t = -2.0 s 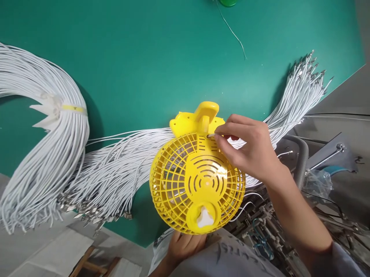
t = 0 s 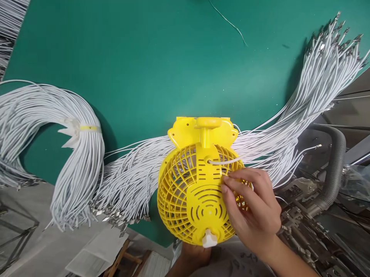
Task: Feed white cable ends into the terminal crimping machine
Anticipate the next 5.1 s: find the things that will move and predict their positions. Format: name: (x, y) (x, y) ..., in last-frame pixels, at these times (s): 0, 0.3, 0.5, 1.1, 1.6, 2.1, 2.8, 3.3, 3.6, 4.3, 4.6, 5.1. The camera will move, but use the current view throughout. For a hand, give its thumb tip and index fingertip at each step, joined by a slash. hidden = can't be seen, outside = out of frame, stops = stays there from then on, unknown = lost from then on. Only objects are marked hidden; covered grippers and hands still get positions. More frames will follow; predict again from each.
yellow desk fan: hidden hidden hidden (205, 178) (205, 168) (235, 87) (221, 88) stops
white fan power cord: (227, 162) (227, 166) (228, 169) (228, 154) (345, 98) stops
right hand: (229, 186)/(222, 185) (230, 188)/(223, 188) (232, 189)/(225, 189) (232, 180)/(226, 178) (287, 186)/(281, 181) outside outside outside outside outside outside outside

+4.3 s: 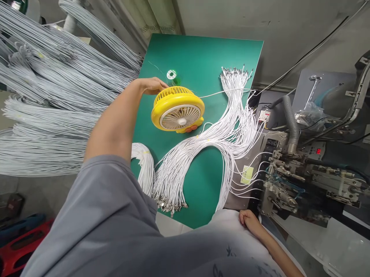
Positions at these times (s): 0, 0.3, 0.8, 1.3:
left hand: (176, 89)/(170, 93) (176, 90)/(171, 90) (177, 77)/(174, 70) (166, 90)/(168, 95)

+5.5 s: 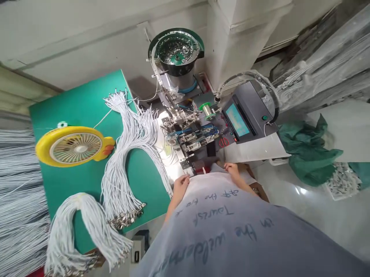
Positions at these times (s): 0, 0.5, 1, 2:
right hand: (223, 162)/(222, 162) (229, 177)/(235, 178) (208, 173)/(208, 173) (129, 36)/(135, 39)

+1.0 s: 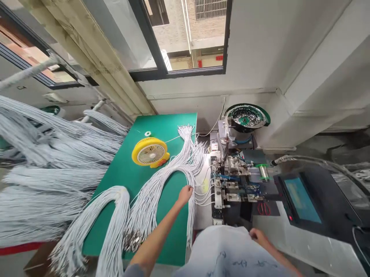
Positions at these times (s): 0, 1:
left hand: (195, 189)/(193, 186) (189, 141)/(189, 135)
right hand: (252, 238)/(252, 238) (218, 98)/(220, 100)

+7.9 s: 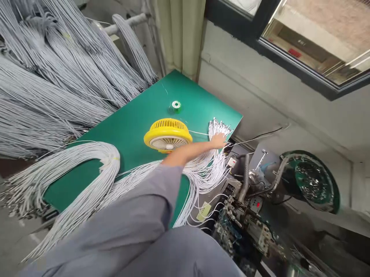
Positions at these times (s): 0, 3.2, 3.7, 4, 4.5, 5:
left hand: (228, 144)/(227, 138) (171, 238)/(175, 226) (174, 238)/(182, 228) (174, 241)/(180, 226) (172, 239)/(178, 229) (171, 240)/(176, 232)

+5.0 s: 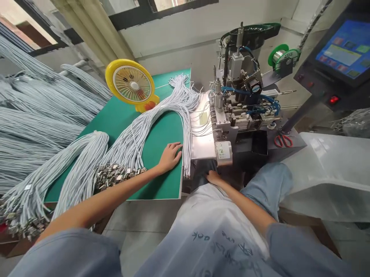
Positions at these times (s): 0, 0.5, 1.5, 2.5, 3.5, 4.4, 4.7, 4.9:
yellow desk fan: (132, 85) (132, 85) (132, 85) hidden (153, 77) stops
single white cable: hidden hidden (187, 153) (194, 153) (198, 146) (195, 125) stops

